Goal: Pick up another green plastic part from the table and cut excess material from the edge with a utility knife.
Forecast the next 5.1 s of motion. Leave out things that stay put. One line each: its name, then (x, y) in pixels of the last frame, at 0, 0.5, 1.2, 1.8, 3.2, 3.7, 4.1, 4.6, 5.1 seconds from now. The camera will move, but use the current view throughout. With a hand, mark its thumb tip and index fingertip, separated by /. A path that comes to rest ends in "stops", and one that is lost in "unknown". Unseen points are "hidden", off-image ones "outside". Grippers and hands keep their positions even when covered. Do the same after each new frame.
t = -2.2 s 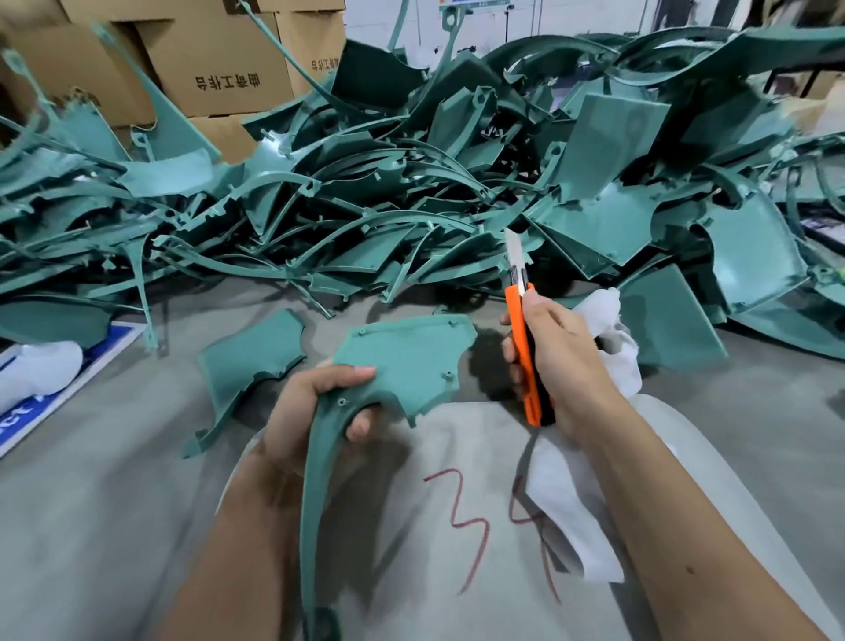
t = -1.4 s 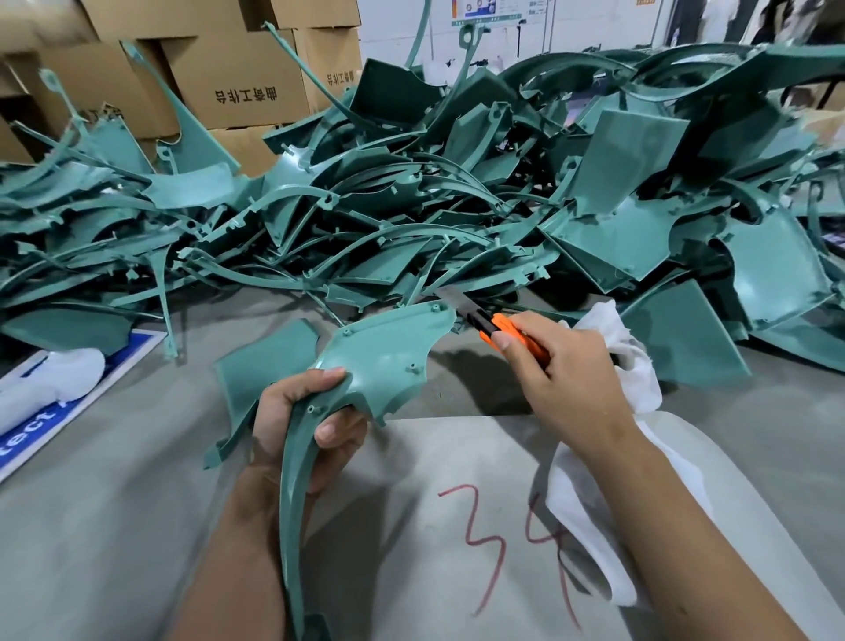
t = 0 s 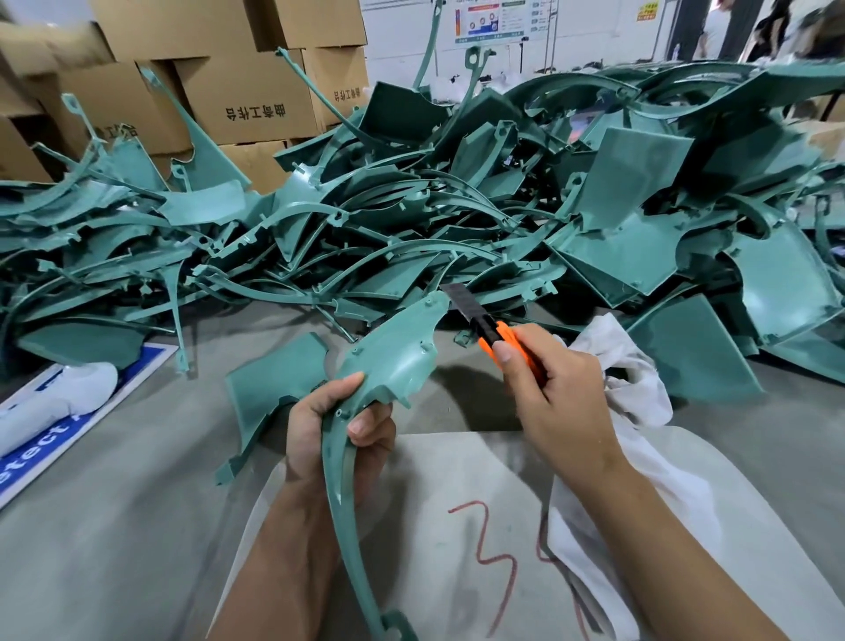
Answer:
green plastic part with a long curved arm: (383, 367) (403, 371) (396, 365) (380, 362) (396, 371) (409, 368) (393, 368) (421, 370) (427, 359)
orange utility knife: (504, 344) (511, 340) (492, 352) (490, 351) (476, 357) stops
left hand: (369, 379)/(384, 370) (389, 383)/(409, 375) (391, 381)/(387, 367) (364, 378)/(376, 368) (393, 384)/(402, 370) (405, 383)/(419, 376) (402, 382)/(408, 370) (419, 373)/(443, 370) (415, 382)/(437, 366)
right hand: (503, 339)/(500, 363) (509, 335)/(512, 355) (483, 355)/(495, 372) (489, 346)/(491, 371) (471, 357)/(486, 380) (474, 355)/(488, 373) (472, 356)/(479, 373) (468, 362)/(460, 360) (467, 364)/(465, 370)

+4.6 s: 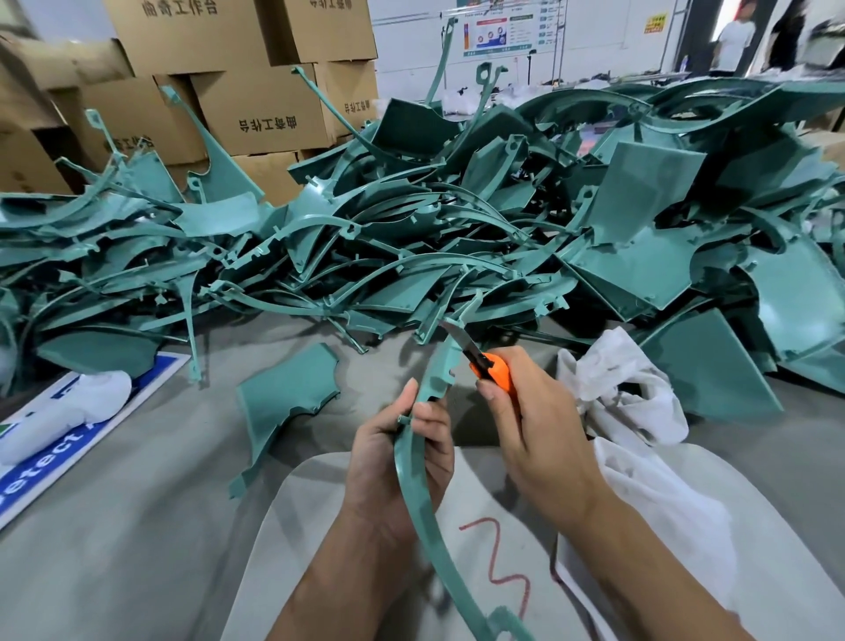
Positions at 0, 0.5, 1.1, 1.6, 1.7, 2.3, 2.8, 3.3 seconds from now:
green plastic part with a long curved arm: (433, 383) (439, 373) (429, 357) (420, 358) (421, 358) (407, 357) (386, 356) hidden
orange utility knife: (492, 370) (489, 371) (477, 382) (478, 385) (476, 385) (462, 407) (472, 396) (459, 388)
left hand: (431, 387)/(454, 383) (426, 395)/(449, 379) (416, 392)/(435, 378) (408, 395)/(423, 382) (408, 394)/(425, 384) (392, 390)/(407, 374) (401, 397)/(391, 400) unknown
right hand: (480, 377)/(473, 376) (479, 378)/(478, 385) (466, 391)/(465, 384) (469, 392)/(461, 388) (470, 391)/(464, 392) (455, 407)/(451, 411) (465, 395)/(458, 393) (470, 373)/(458, 356)

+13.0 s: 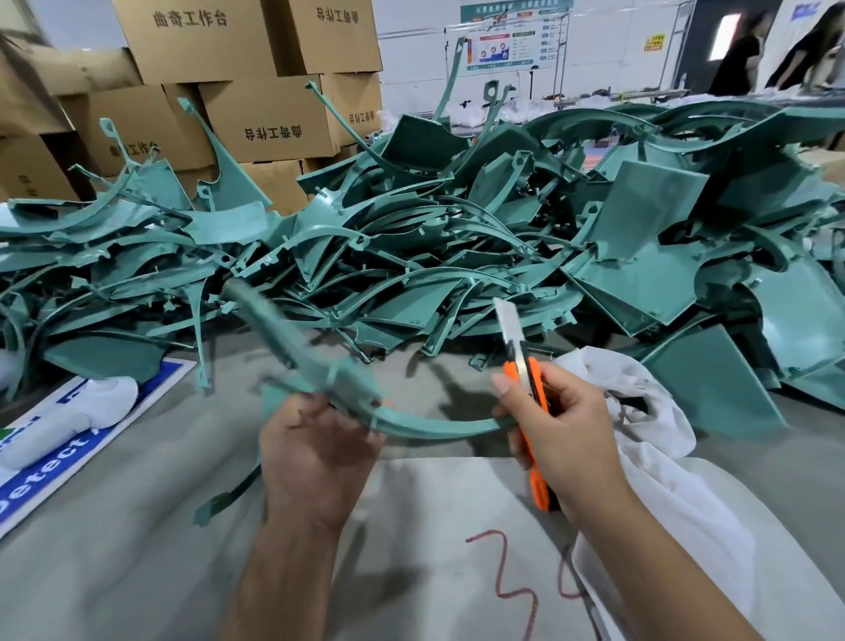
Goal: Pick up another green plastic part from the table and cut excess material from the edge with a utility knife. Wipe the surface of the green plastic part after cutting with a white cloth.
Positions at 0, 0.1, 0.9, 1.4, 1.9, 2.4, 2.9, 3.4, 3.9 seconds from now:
green plastic part with a long curved arm: (337, 383) (334, 364) (367, 367) (305, 369) (309, 393) (339, 384) (383, 366) (414, 383) (432, 389)
orange utility knife: (531, 403) (541, 410) (476, 396) (560, 369) (448, 491) (481, 497) stops
white cloth: (654, 469) (654, 469) (654, 469) (654, 469) (654, 469) (638, 497) (628, 364) (511, 382) (536, 383)
left hand: (333, 385)/(351, 375) (340, 372)/(350, 351) (365, 377)/(394, 357) (285, 391)/(310, 354) (292, 399)/(332, 353) (321, 366)/(368, 349) (384, 402)/(381, 390) (427, 416)/(421, 418) (441, 421)/(446, 408)
right hand: (497, 378)/(504, 392) (521, 359)/(517, 380) (463, 401)/(460, 406) (547, 374)/(549, 385) (431, 472)/(463, 458) (618, 531)/(580, 411) (626, 330)/(650, 330) (506, 353)/(491, 352) (513, 363)/(505, 388)

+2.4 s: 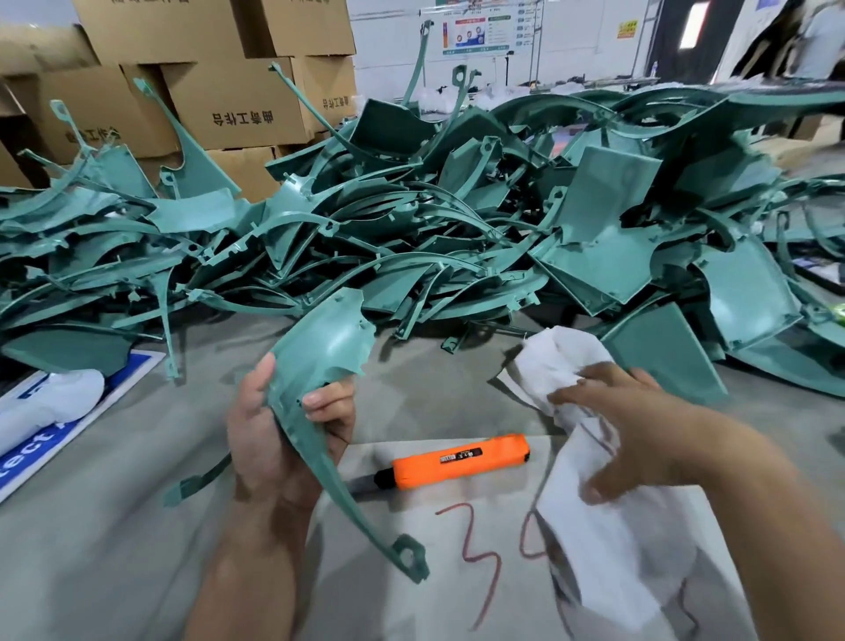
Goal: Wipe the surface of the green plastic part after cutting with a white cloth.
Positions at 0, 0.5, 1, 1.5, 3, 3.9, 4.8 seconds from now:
green plastic part with a long curved arm: (310, 367) (352, 347) (384, 364) (401, 369) (407, 391) (403, 327) (410, 326)
white cloth: (594, 463) (579, 337) (474, 359) (497, 358) (497, 385) (472, 384) (475, 371)
left hand: (291, 350)/(339, 333) (352, 381)/(351, 371) (397, 395)/(391, 397) (410, 398)/(415, 387) (404, 425)/(406, 411) (421, 361)/(373, 344) (433, 371)/(428, 352)
right hand: (579, 496)/(545, 388) (582, 307)/(603, 306) (473, 333)/(458, 333) (479, 342)/(472, 366) (483, 365)/(480, 377) (505, 365)/(492, 371) (483, 358)/(484, 364)

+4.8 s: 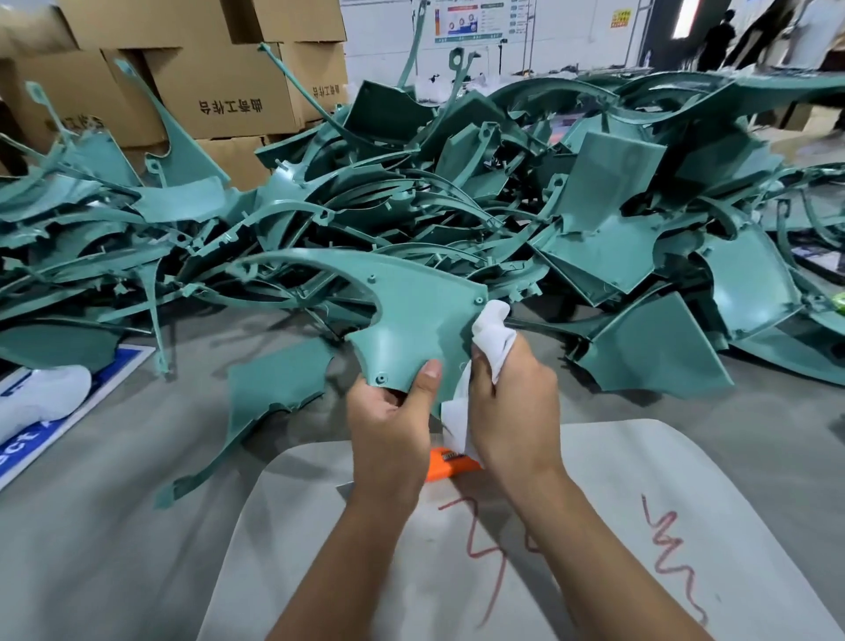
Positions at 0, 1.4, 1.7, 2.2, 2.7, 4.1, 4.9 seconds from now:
green plastic part with a long curved arm: (409, 317) (414, 331) (425, 363) (464, 447) (390, 346) (421, 400) (412, 380)
white cloth: (478, 363) (489, 314) (497, 327) (550, 306) (564, 311) (518, 322) (490, 333)
left hand: (433, 363)/(428, 344) (386, 350)/(388, 327) (406, 369)/(419, 342) (431, 434)/(443, 423) (374, 344)/(379, 329) (401, 367)/(435, 383) (393, 363)/(390, 350)
right hand: (484, 350)/(485, 356) (469, 313)/(456, 285) (481, 318)/(494, 335) (542, 273)/(530, 308) (577, 271)/(558, 291) (543, 269)/(488, 296) (475, 309)/(480, 360)

